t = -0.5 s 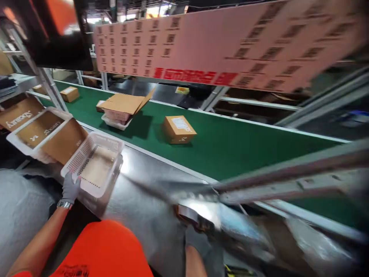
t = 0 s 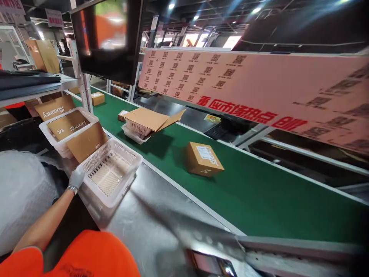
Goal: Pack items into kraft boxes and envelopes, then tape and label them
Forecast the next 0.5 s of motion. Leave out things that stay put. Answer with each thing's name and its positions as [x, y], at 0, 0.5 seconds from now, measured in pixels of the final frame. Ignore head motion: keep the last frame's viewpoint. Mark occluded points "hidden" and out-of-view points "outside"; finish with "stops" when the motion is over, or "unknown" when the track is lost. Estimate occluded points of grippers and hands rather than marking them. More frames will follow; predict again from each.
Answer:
white perforated plastic basket: [125, 172] [146, 178]

